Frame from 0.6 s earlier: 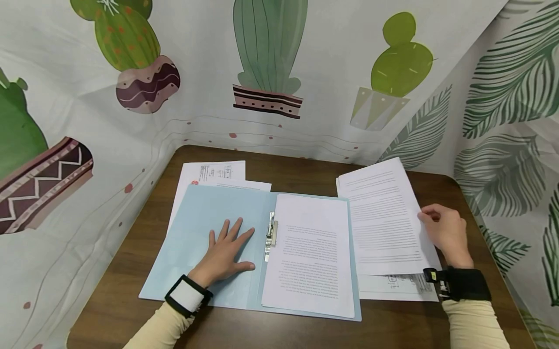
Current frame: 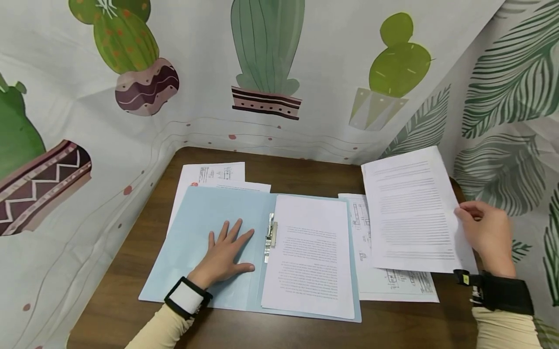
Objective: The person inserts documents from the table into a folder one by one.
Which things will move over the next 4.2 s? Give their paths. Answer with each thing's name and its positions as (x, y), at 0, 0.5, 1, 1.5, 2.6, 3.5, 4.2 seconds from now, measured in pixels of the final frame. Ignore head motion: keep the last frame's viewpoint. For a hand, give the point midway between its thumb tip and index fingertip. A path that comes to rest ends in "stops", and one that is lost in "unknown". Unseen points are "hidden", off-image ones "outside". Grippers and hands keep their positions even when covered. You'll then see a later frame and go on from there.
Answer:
printed text document: (414, 211) (436, 213) (433, 211) (415, 211) (367, 226) (338, 239) (316, 246)
right hand: (455, 209) (487, 215) (482, 212) (458, 213) (401, 224) (370, 237) (350, 245)

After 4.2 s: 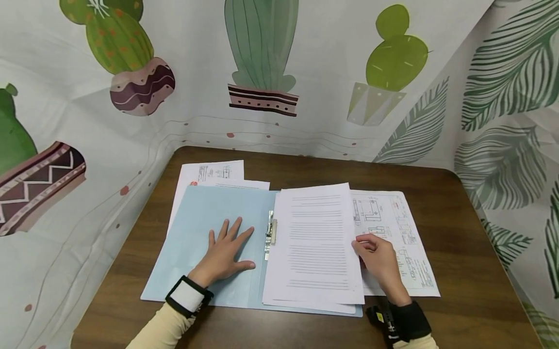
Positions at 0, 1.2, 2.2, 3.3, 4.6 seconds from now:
right hand: (350, 241) (343, 245) (342, 247) (342, 247) (370, 229)

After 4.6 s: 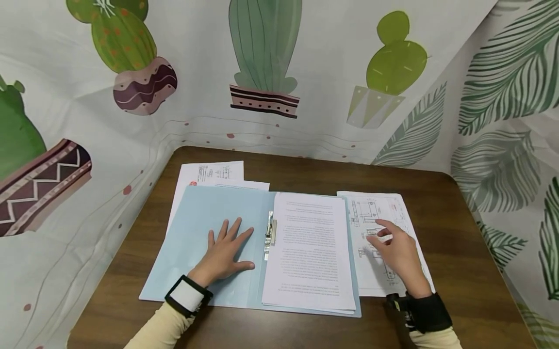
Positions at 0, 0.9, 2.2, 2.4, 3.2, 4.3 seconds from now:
right hand: (369, 230) (420, 223) (406, 226) (402, 227) (400, 232) (409, 234)

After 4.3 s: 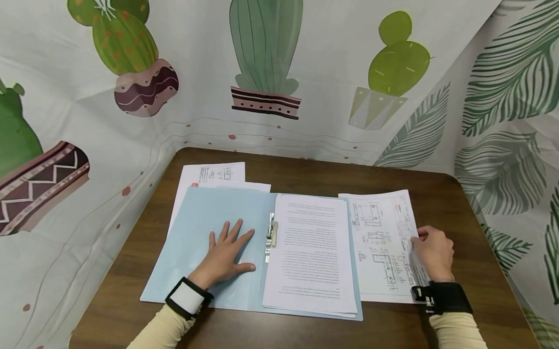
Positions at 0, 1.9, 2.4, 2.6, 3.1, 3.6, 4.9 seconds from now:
technical drawing sheet: (383, 245) (407, 213) (378, 228) (365, 238) (339, 249) (317, 251) (310, 251)
right hand: (412, 236) (451, 210) (414, 222) (398, 228) (369, 237) (354, 240) (342, 240)

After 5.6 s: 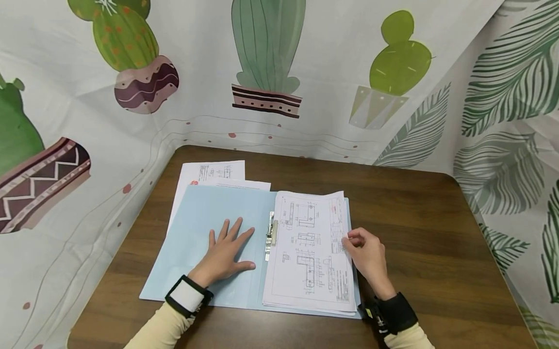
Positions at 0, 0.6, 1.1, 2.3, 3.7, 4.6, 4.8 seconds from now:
right hand: (341, 238) (338, 239) (334, 246) stops

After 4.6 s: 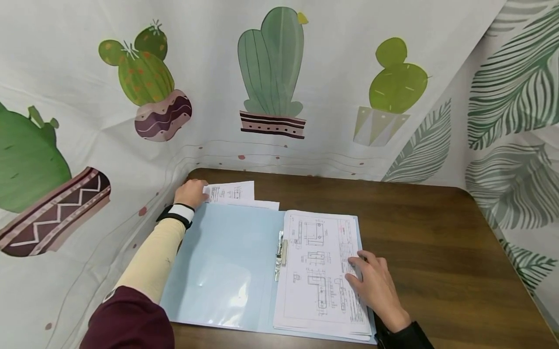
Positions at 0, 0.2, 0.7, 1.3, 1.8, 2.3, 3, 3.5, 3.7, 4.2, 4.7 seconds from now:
drawing sheet with many red stamps: (225, 196) (225, 196) (225, 196) (227, 194) (226, 194) (226, 194) (231, 187) (236, 178) (237, 170) (243, 168) (274, 187)
left hand: (203, 191) (205, 192) (205, 194) (207, 191) (198, 180) (199, 181) (205, 164) (199, 151) (196, 141) (197, 133) (225, 149)

